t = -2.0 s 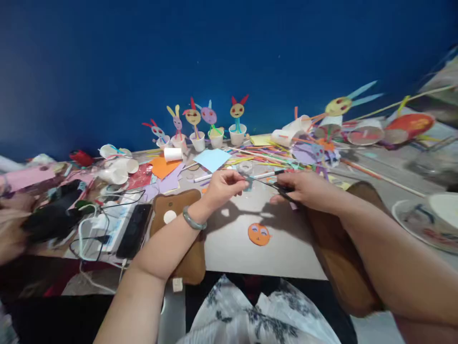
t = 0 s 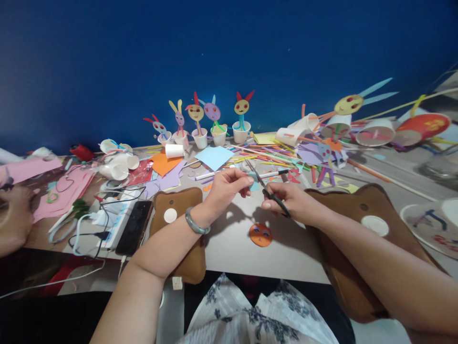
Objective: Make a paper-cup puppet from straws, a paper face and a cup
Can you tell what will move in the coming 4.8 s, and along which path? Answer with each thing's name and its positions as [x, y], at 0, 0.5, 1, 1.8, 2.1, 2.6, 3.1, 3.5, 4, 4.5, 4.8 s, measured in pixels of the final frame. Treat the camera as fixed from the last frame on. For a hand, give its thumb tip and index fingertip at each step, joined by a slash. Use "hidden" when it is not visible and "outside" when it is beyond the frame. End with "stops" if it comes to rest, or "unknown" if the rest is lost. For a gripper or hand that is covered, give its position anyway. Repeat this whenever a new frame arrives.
black-handled scissors: [266, 190] [266, 189] [266, 189] [273, 184] [269, 189] [267, 192] [268, 193] [268, 192] [269, 192] [271, 187] [267, 189]
right hand: [256, 207]/[273, 203] [256, 205]/[273, 205] [256, 205]/[278, 203] [259, 197]/[278, 197] [257, 205]/[272, 200] [258, 209]/[278, 201] [259, 210]/[279, 202] [259, 212]/[279, 203] [260, 212]/[279, 203] [260, 204]/[277, 200] [257, 208]/[272, 200]

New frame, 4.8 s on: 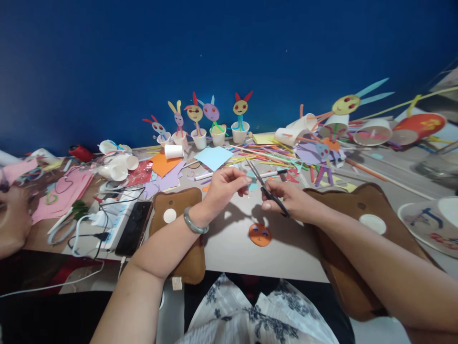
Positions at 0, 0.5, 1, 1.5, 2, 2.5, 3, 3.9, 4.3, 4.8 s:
black-handled scissors: [266, 189] [265, 190] [263, 190] [263, 190] [290, 172] [287, 174] [284, 174] [279, 175] [262, 190] [262, 191]
small light-blue paper piece: [253, 183] [253, 183] [253, 182] [253, 183] [258, 185] [262, 192] [260, 187] [256, 181] [250, 175] [250, 174]
left hand: [257, 177]/[246, 183] [257, 176]/[246, 182] [256, 176]/[246, 184] [255, 176]/[245, 183] [262, 181]/[251, 186] [263, 193]/[267, 190] [264, 185]/[253, 190] [259, 180]/[249, 188] [250, 175]/[244, 181] [252, 175]/[245, 181]
right hand: [256, 207]/[271, 200] [254, 208]/[269, 202] [253, 206]/[268, 204] [251, 204]/[271, 205] [258, 189]/[269, 186] [264, 195]/[268, 194] [259, 190]/[265, 192] [256, 189]/[265, 189] [248, 203]/[262, 201] [247, 206]/[264, 203]

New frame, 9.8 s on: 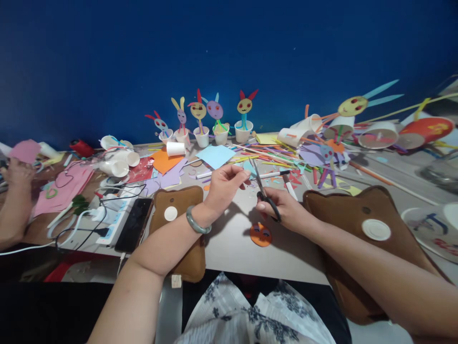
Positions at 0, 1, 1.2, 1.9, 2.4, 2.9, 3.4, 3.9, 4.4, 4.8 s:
black-handled scissors: [263, 191] [262, 190] [265, 188] [266, 189] [266, 189] [310, 170] [301, 176] [290, 176] [289, 174] [265, 191]
small light-blue paper piece: [250, 171] [249, 171] [249, 171] [256, 181] [256, 181] [269, 192] [272, 210] [265, 192] [264, 188] [255, 174]
left hand: [253, 170]/[245, 177] [253, 168]/[245, 176] [253, 170]/[245, 177] [259, 180]/[249, 184] [262, 179]/[248, 185] [275, 192]/[263, 199] [278, 209]/[266, 214] [272, 197]/[259, 197] [271, 192]/[259, 191] [261, 174]/[249, 176]
right hand: [249, 205]/[266, 205] [249, 200]/[267, 208] [251, 199]/[268, 204] [254, 205]/[267, 205] [253, 205]/[270, 207] [273, 186]/[274, 181] [272, 201]/[275, 191] [261, 195]/[272, 184] [259, 191]/[272, 183] [255, 200]/[260, 200]

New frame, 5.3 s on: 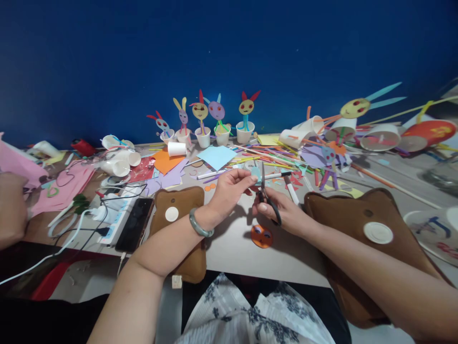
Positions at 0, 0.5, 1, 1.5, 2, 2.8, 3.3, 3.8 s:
black-handled scissors: [263, 192] [264, 192] [306, 173] [306, 175] [266, 192] stops
small light-blue paper piece: [256, 175] [257, 174] [267, 189] [269, 193] [258, 175] stops
left hand: [264, 174]/[252, 178] [266, 176]/[253, 178] [278, 191]/[261, 192] [275, 196]/[262, 195] [260, 175]/[252, 179] stops
right hand: [255, 204]/[259, 206] [253, 203]/[261, 207] [270, 184]/[276, 184] [270, 186]/[279, 186] [257, 202]/[261, 200] [252, 203]/[259, 206] [252, 201]/[261, 207] [251, 201]/[263, 207]

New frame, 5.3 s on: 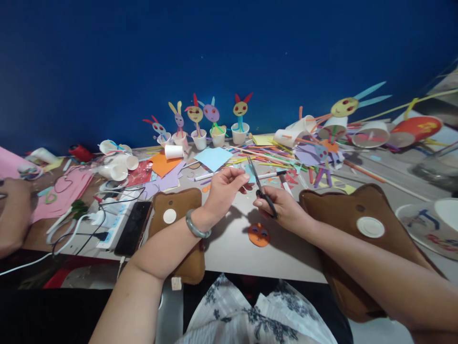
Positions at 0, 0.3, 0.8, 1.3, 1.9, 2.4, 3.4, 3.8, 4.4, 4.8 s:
black-handled scissors: [261, 189] [261, 188] [261, 188] [261, 188] [269, 181] [261, 191] stops
small light-blue paper piece: [250, 174] [248, 173] [247, 175] [245, 175] [246, 175] [249, 178] [247, 184] [247, 184] [251, 175] [253, 177]
left hand: [253, 173]/[245, 177] [251, 173]/[243, 177] [249, 174]/[239, 177] [245, 175]/[237, 178] [246, 176]/[240, 179] [247, 181]/[241, 183] [245, 183]/[238, 185] [245, 184]/[238, 185] [253, 176]/[244, 180] [255, 177]/[245, 182]

